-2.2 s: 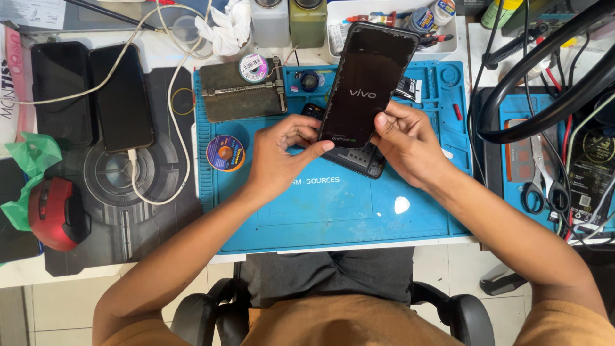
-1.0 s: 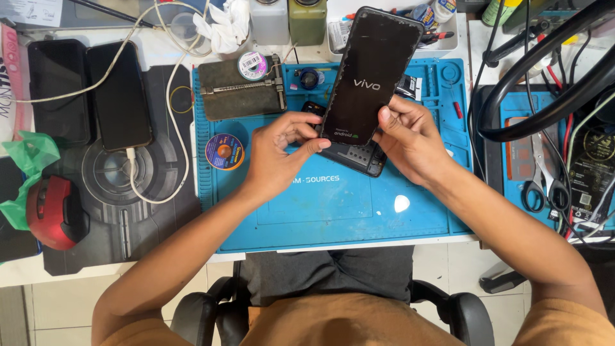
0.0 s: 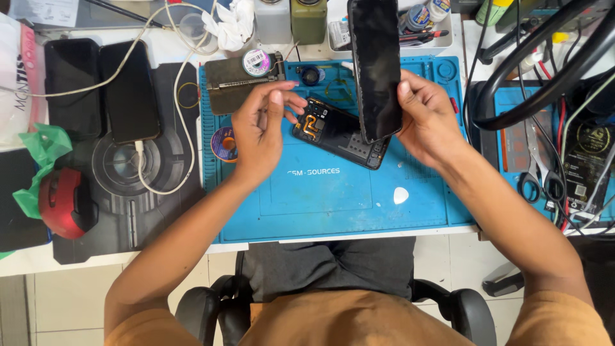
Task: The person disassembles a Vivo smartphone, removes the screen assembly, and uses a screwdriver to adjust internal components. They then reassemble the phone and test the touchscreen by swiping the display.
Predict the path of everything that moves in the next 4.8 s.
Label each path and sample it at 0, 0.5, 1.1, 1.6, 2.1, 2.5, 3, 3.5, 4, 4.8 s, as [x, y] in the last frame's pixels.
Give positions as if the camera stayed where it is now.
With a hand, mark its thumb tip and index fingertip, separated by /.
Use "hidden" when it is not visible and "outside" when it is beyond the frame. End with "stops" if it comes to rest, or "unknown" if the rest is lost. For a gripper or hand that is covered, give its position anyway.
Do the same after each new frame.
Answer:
Vivo phone body with screen: [376, 67] [338, 114] [317, 194] [329, 199] [330, 203] [331, 204] [330, 204] [330, 191] stops
dark phone back cover: [340, 134] [340, 134] [340, 134] [340, 134] [340, 134] [340, 134] [340, 144] [331, 201] [334, 212] [338, 201]
left hand: [279, 93]/[291, 85] [283, 108]/[279, 75] [294, 224]/[291, 215] [296, 240]/[301, 226] [300, 240]/[289, 184] [298, 242]/[288, 187] [295, 232]/[281, 185] [261, 202]/[259, 195] [292, 213]/[288, 194] [299, 202]/[303, 185]
right hand: [401, 82]/[374, 76] [371, 135]/[363, 122] [353, 214]/[340, 198] [359, 228]/[338, 210] [347, 232]/[345, 213] [381, 170]/[388, 141] [377, 153]/[377, 124] [369, 208]/[374, 213] [367, 220]/[369, 217] [377, 211]/[365, 210]

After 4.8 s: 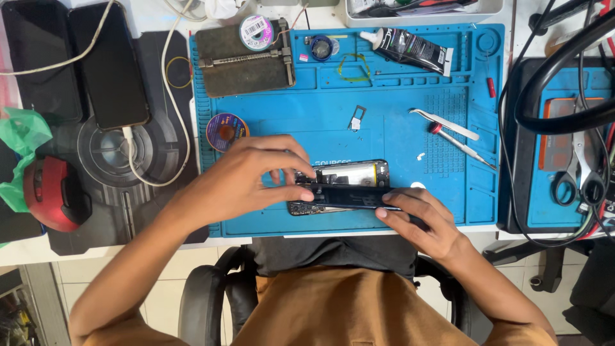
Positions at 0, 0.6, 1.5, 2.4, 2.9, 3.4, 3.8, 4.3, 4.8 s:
left hand: [308, 199]/[311, 178] [310, 189]/[325, 176] [305, 180]/[303, 162] [305, 176]/[302, 166] [307, 175]/[303, 166] [308, 177]/[300, 162] [307, 176]/[300, 160] [307, 175]/[298, 166] [300, 216]/[301, 175]
right hand: [392, 203]/[380, 205] [382, 212]/[375, 210] [369, 223]/[376, 216] [375, 220]/[376, 209] [375, 219]/[376, 208] [374, 219]/[375, 208] [376, 222]/[373, 207] [383, 219]/[376, 203] [386, 210]/[384, 198]

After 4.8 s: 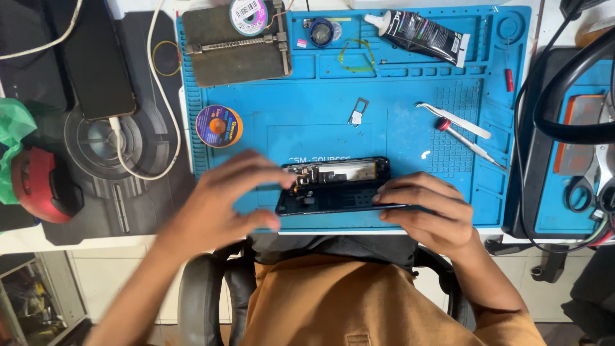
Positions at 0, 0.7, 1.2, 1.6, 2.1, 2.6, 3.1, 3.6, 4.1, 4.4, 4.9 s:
dark phone back cover: [340, 198] [337, 197] [328, 179] [335, 164] [329, 159] [336, 174] [338, 174] [339, 178] [339, 168] stops
left hand: [286, 228]/[289, 180] [282, 218]/[277, 207] [281, 193]/[272, 182] [275, 154]/[281, 144] [281, 168]/[283, 151] [278, 187]/[282, 170] [280, 186]/[283, 170] [280, 191]/[284, 175] [283, 179]/[284, 161] stops
right hand: [387, 221]/[384, 209] [426, 176]/[426, 155] [371, 183]/[370, 160] [361, 184]/[345, 139] [351, 176]/[356, 138] [381, 117]/[377, 110] [369, 145]/[363, 137] [426, 145]/[422, 136] [439, 166]/[429, 158] stops

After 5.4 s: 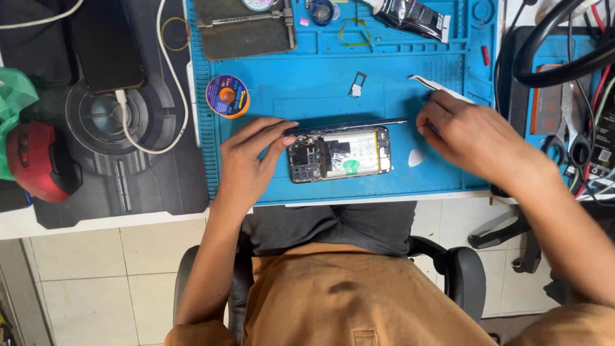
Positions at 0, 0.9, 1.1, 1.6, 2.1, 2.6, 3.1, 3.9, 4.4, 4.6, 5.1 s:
dark phone back cover: [345, 126] [341, 116] [343, 115] [343, 114] [344, 113] [343, 111] stops
right hand: [426, 133]/[428, 123] [324, 143]/[319, 131] [319, 143]/[312, 130] [318, 146]/[310, 132] [322, 144]/[309, 131] [315, 138]/[313, 130] [314, 136]/[314, 129] [320, 140]/[311, 131] [319, 144]/[307, 131] [323, 142]/[307, 127] [327, 149]/[313, 132]

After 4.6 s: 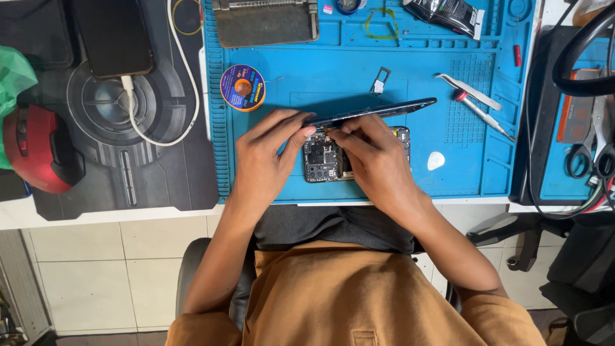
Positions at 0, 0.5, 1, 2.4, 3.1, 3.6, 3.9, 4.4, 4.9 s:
dark phone back cover: [370, 111] [369, 110] [368, 111] [369, 128] [368, 124] stops
silver screwdriver with red cap: [484, 116] [484, 116] [484, 116] [518, 67] [431, 68] [482, 62] [438, 145] [386, 139] [383, 139]
left hand: [314, 129]/[307, 113] [314, 129]/[307, 113] [312, 129]/[308, 114] [302, 135]/[312, 120] [304, 134]/[312, 117] [306, 132]/[312, 115] [309, 127]/[311, 109] stops
right hand: [344, 145]/[329, 129] [347, 152]/[335, 134] [344, 158]/[331, 136] [513, 63]/[539, 46] [411, 78]/[440, 56] [457, 67]/[524, 27] [419, 140]/[492, 136] [370, 139]/[412, 135] [368, 140]/[409, 137]

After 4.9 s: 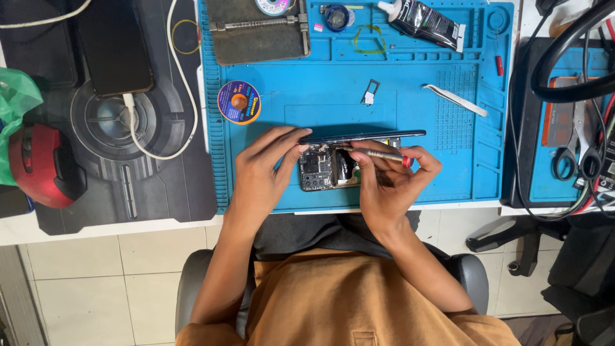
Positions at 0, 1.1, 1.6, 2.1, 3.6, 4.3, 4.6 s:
silver screwdriver with red cap: [376, 154] [377, 157] [371, 157] [352, 149] [325, 144] [325, 141] [367, 131]
right hand: [361, 154]/[400, 151] [362, 157]/[398, 155] [357, 157]/[387, 156] [347, 151]/[363, 130] [325, 156]/[318, 130] [334, 152]/[323, 130] [341, 149]/[332, 126]

